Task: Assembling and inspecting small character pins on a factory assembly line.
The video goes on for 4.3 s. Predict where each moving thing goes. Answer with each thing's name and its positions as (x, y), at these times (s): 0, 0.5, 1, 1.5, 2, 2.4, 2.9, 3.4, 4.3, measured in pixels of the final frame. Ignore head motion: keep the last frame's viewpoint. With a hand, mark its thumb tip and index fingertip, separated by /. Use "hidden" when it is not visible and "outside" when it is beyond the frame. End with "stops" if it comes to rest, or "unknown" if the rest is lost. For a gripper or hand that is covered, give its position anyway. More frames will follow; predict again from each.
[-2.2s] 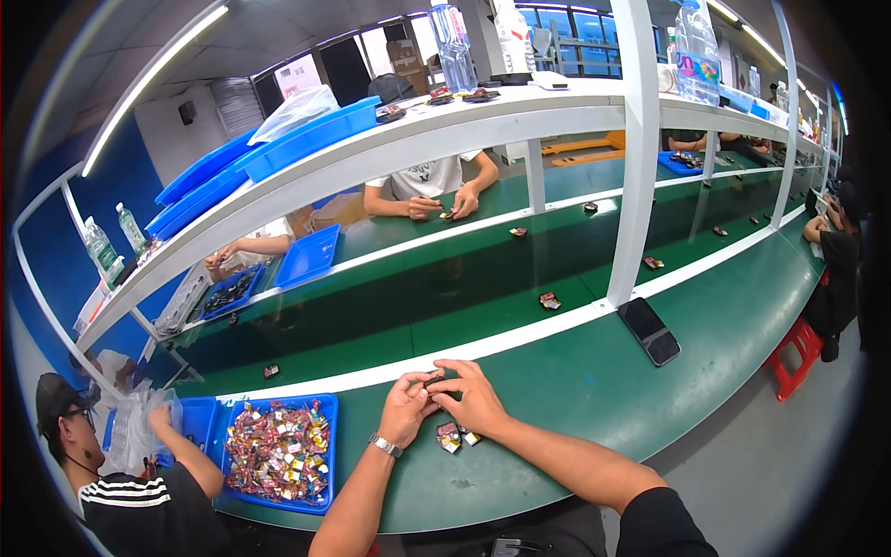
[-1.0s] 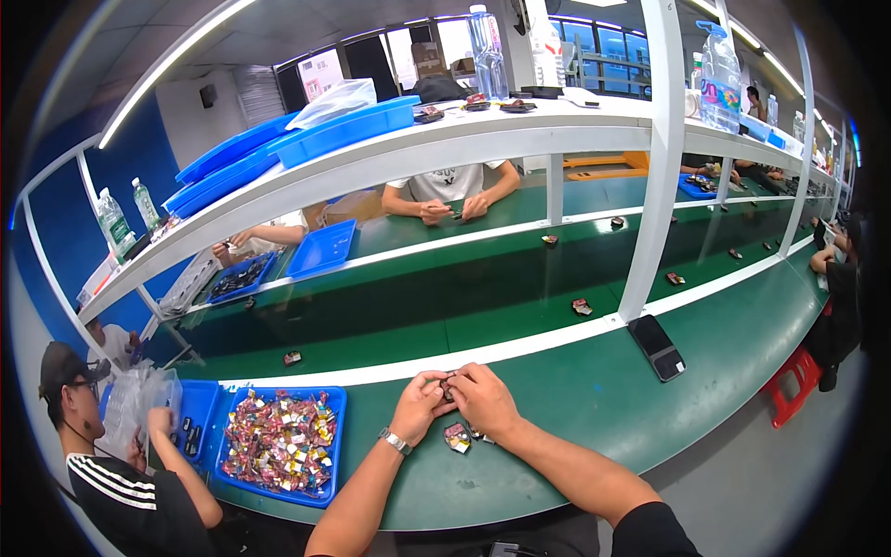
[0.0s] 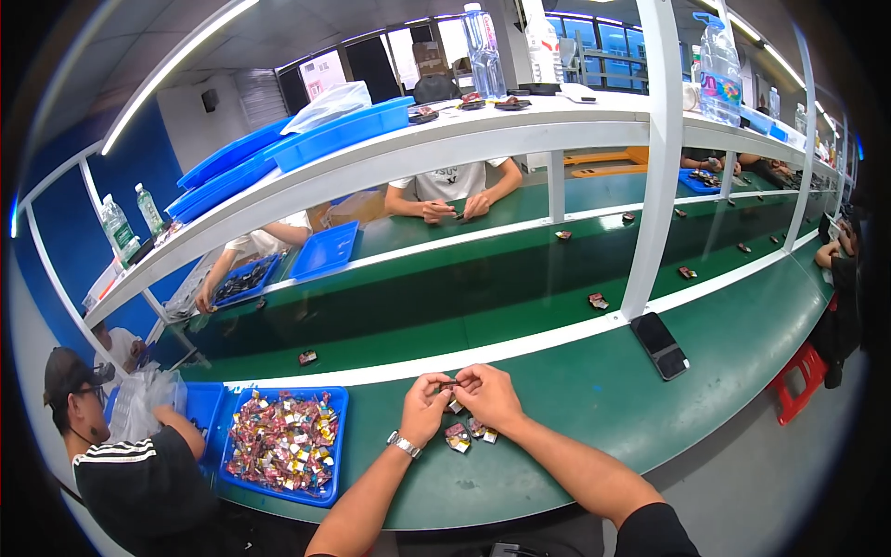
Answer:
small red and black pin with tag: (454, 397) (496, 321) (505, 322) stops
small red and black pin with tag: (482, 429) (482, 429) (473, 407) (465, 386) (452, 394) stops
left hand: (449, 390)/(447, 379) (439, 380)/(440, 381) (490, 428)/(489, 425) (483, 414)/(482, 412) (446, 387)/(455, 378) (438, 383)/(444, 368) (449, 388)/(454, 372) (454, 400)/(459, 377) (448, 390)/(452, 375)
right hand: (457, 387)/(460, 380) (503, 313)/(515, 309) (489, 430)/(484, 411) (482, 391)/(467, 370) (467, 402)/(453, 376) (465, 396)/(451, 381) (469, 400)/(462, 392) (466, 400)/(462, 395) (457, 398)/(452, 391)

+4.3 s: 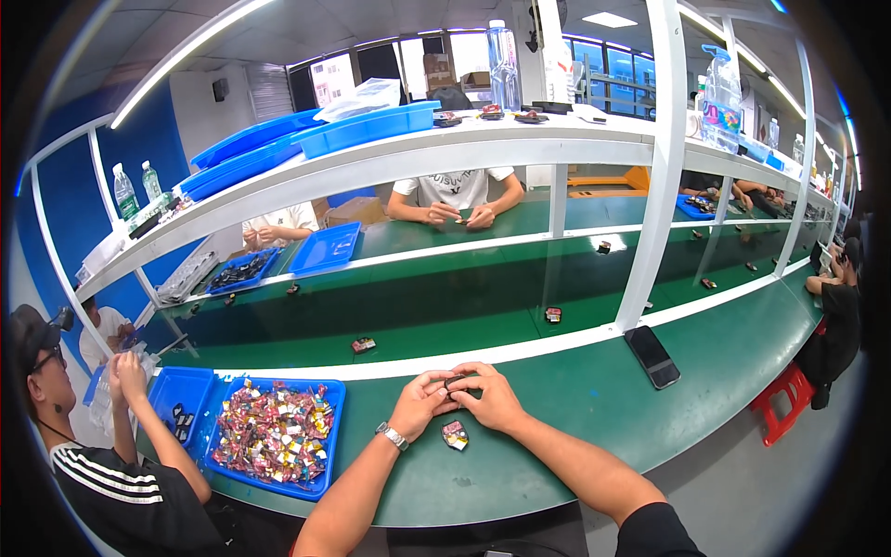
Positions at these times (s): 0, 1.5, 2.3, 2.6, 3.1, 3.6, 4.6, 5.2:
small red and black pin with tag: (452, 386) (451, 385) (452, 394) (454, 398) (481, 343) (523, 327) stops
small red and black pin with tag: (363, 344) (363, 344) (363, 344) (363, 344) (363, 344) (363, 344) (440, 375) (447, 383)
left hand: (447, 389)/(451, 375) (442, 387)/(448, 374) (446, 387)/(449, 378) (450, 389)/(451, 377) (426, 378)/(426, 369) (432, 375)/(432, 371) (438, 378)/(441, 363) (442, 385)/(448, 372)
right hand: (456, 397)/(451, 390) (458, 392)/(457, 385) (460, 386)/(459, 379) (460, 384)/(459, 373) (485, 332)/(489, 326) (430, 348)/(421, 323) (464, 391)/(457, 367) (465, 392)/(452, 382)

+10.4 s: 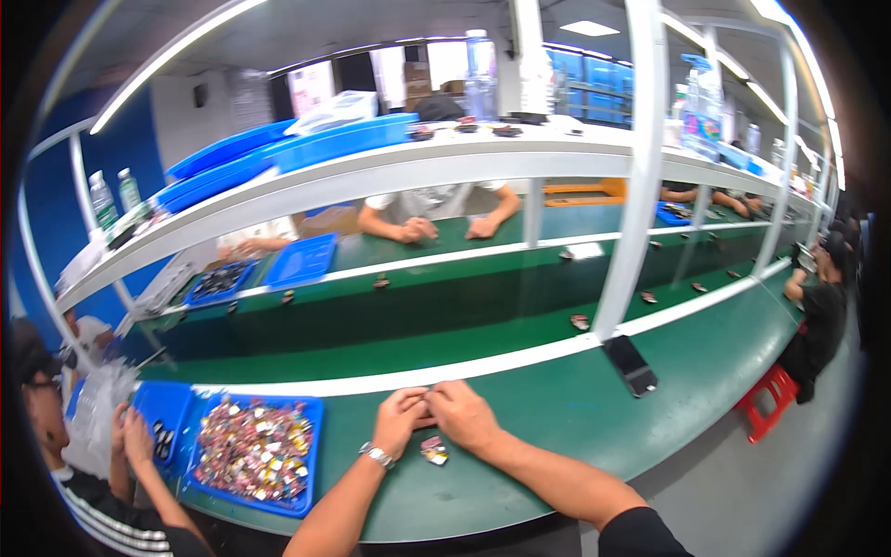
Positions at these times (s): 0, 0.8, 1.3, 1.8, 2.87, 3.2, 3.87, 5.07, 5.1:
small red and black pin with tag: (434, 450) (434, 450) (434, 450) (434, 450) (429, 410) (430, 411) (433, 413) (423, 409) (423, 409)
small red and black pin with tag: (426, 401) (427, 410) (451, 341) (532, 321) stops
left hand: (421, 403)/(424, 393) (420, 410)/(420, 396) (410, 398)/(403, 381) (413, 397)/(414, 388) (427, 407)/(435, 394) (426, 408)/(434, 396) (429, 413)/(435, 397) (418, 409)/(424, 397) (416, 409)/(422, 397)
right hand: (433, 407)/(431, 400) (429, 403)/(428, 394) (456, 333)/(465, 329) (439, 435)/(443, 425) (437, 410)/(438, 404) (443, 413)/(440, 406) (441, 418)/(437, 414) (429, 419)/(422, 411) (428, 420)/(421, 411)

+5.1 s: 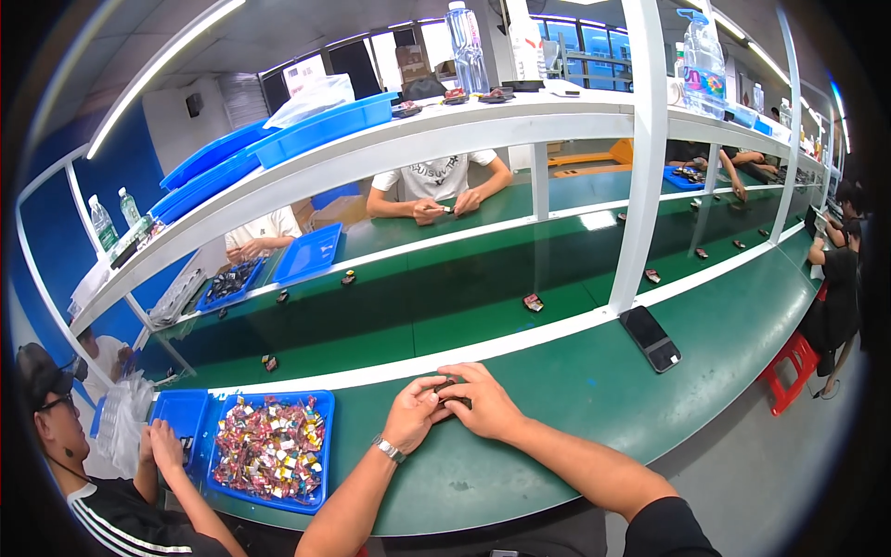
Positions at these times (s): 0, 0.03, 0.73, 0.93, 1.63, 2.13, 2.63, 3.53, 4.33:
right hand: (449, 404)/(441, 396) (448, 404)/(441, 396) (449, 401)/(441, 393) (452, 400)/(443, 390) (456, 396)/(451, 389) (457, 397)/(452, 390) (454, 394)/(453, 388) (456, 389)/(459, 381) (436, 309)/(438, 302)

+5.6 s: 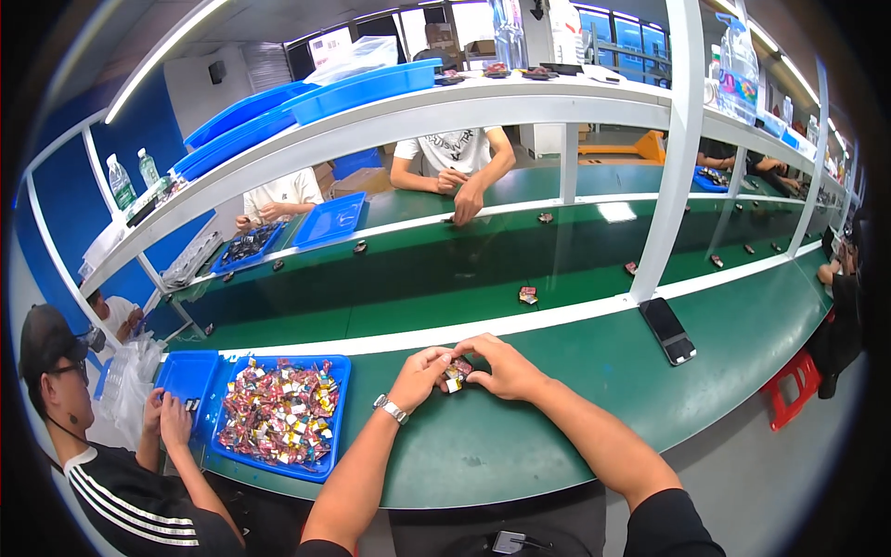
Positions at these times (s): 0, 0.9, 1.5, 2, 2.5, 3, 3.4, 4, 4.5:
small red and black pin with tag: (455, 373) (461, 354) (462, 358) (468, 366) (470, 370) (468, 367) (465, 365) (457, 359) (464, 353)
left hand: (447, 356)/(457, 355) (454, 365)/(455, 350) (456, 369)/(459, 348) (460, 371)/(464, 353) (456, 366)/(460, 356) stops
right hand: (470, 378)/(459, 352) (470, 369)/(471, 363) (470, 369)/(469, 362) (472, 374)/(470, 370) (471, 368)/(469, 363) (469, 370)/(468, 365) (465, 370)/(461, 363) stops

